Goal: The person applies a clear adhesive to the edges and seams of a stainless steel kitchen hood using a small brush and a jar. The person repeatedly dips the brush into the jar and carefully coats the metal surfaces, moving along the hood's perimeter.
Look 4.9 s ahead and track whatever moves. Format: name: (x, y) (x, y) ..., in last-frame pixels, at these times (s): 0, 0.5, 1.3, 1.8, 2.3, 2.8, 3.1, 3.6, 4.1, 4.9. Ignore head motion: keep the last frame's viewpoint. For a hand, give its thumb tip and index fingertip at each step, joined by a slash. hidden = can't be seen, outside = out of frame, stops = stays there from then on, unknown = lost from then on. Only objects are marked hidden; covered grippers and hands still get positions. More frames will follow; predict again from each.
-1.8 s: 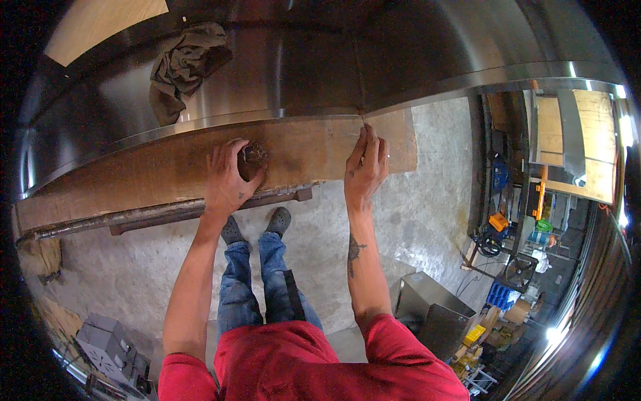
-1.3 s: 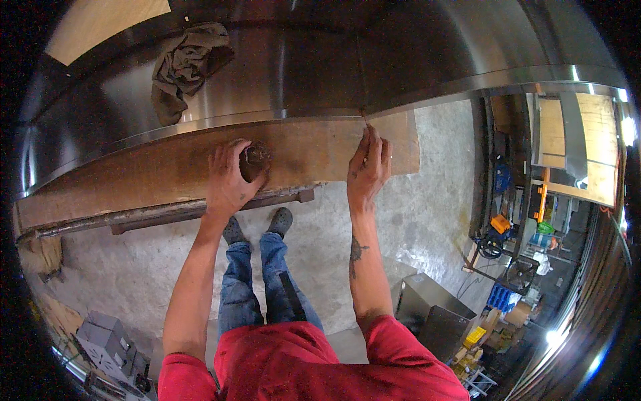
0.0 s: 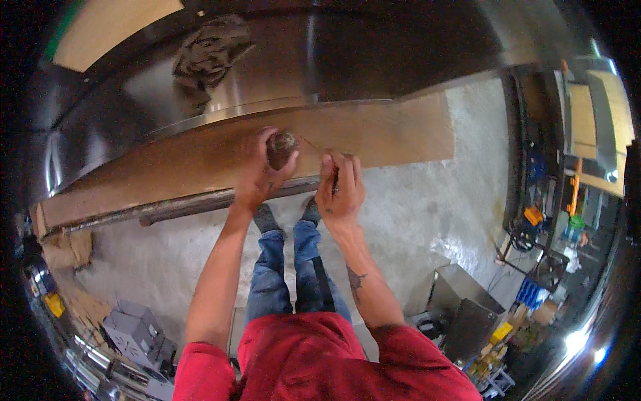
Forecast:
small clear jar of adhesive: (280, 148) (272, 146) (272, 147) (273, 146) (272, 147) (330, 142) (329, 142) (320, 141) (311, 133) (316, 134)
small thin brush: (312, 145) (396, 116) (395, 111) (395, 110) (400, 119) (365, 160) (356, 144) (363, 149) (395, 117) (394, 114)
left hand: (293, 157)/(274, 131) (284, 155)/(263, 129) (284, 155)/(264, 130) (284, 156)/(264, 129) (286, 156)/(265, 130) (335, 153)/(328, 122) (332, 154)/(332, 123) (329, 152)/(322, 120) (318, 144)/(313, 115) (322, 145)/(317, 116)
right hand: (328, 159)/(331, 153) (417, 131)/(403, 128) (416, 127)/(401, 123) (417, 129)/(402, 123) (417, 136)/(402, 130) (376, 171)/(376, 169) (359, 158)/(363, 153) (372, 156)/(374, 153) (402, 130)/(400, 129) (403, 127)/(399, 125)

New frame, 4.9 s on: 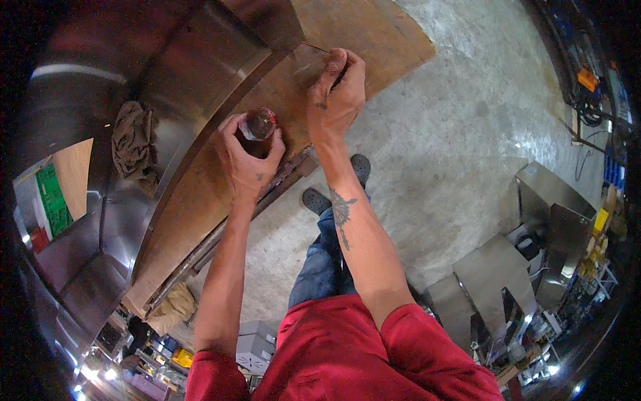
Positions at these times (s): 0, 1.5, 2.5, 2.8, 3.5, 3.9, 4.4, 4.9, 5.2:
small thin brush: (317, 48) (275, 127) (326, 48) (325, 48) (323, 47) (332, 54) (284, 126) (276, 124) (339, 69)
right hand: (339, 55)/(338, 54) (287, 137)/(290, 131) (352, 49)/(348, 60) (348, 50)/(345, 59) (345, 46)/(343, 56) (354, 54)/(349, 64) (298, 129)/(303, 128) (293, 126)/(299, 124) (353, 70)/(349, 77)

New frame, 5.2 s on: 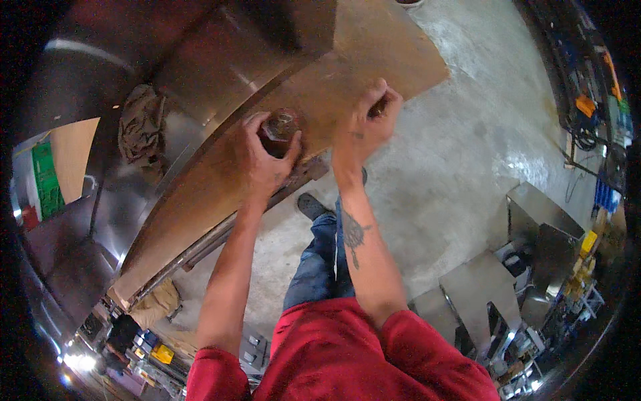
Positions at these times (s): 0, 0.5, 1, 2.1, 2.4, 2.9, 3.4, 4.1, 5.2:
small thin brush: (361, 80) (347, 60) (343, 58) (300, 128) (297, 125) (353, 62) (344, 58) (350, 85) (353, 89)
right hand: (375, 84)/(368, 89) (372, 64)/(365, 72) (370, 61)/(363, 70) (314, 139)/(317, 132) (308, 136)/(311, 129) (375, 69)/(369, 74) (367, 64)/(364, 70) (361, 89)/(358, 92) (366, 92)/(359, 96)

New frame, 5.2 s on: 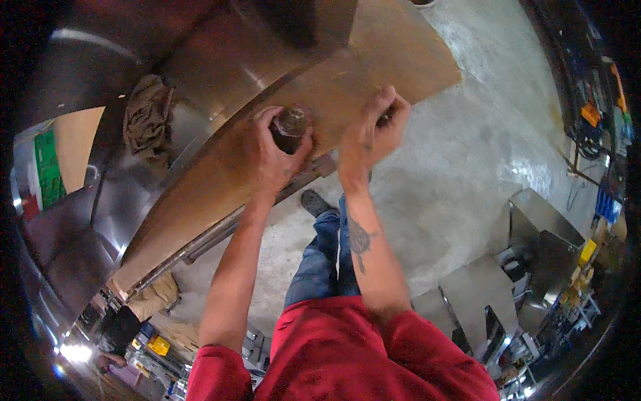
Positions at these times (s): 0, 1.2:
small thin brush: (367, 87) (353, 57)
right hand: (380, 91)/(372, 95) (380, 64)/(371, 72)

